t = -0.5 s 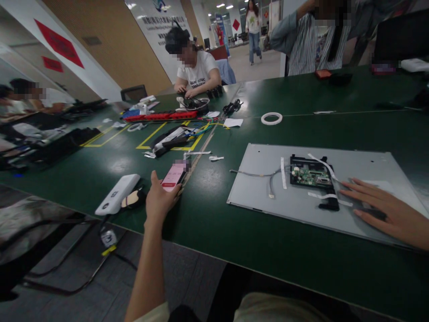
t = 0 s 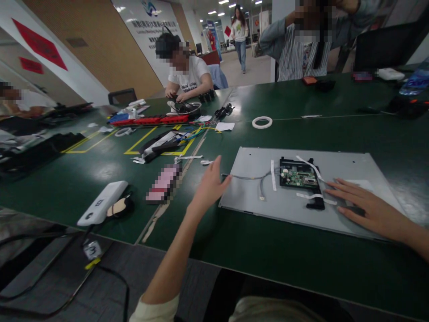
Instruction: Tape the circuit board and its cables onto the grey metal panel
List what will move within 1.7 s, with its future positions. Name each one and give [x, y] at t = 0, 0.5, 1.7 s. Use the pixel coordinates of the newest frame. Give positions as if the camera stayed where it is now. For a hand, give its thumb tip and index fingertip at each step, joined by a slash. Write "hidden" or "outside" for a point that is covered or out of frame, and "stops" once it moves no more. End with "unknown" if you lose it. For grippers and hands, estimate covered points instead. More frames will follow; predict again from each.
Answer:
left hand: [229, 177]/[221, 156] [279, 176]/[274, 161] [274, 175]/[267, 161]
right hand: [342, 213]/[327, 191] [338, 204]/[324, 185] [334, 183]/[327, 168]

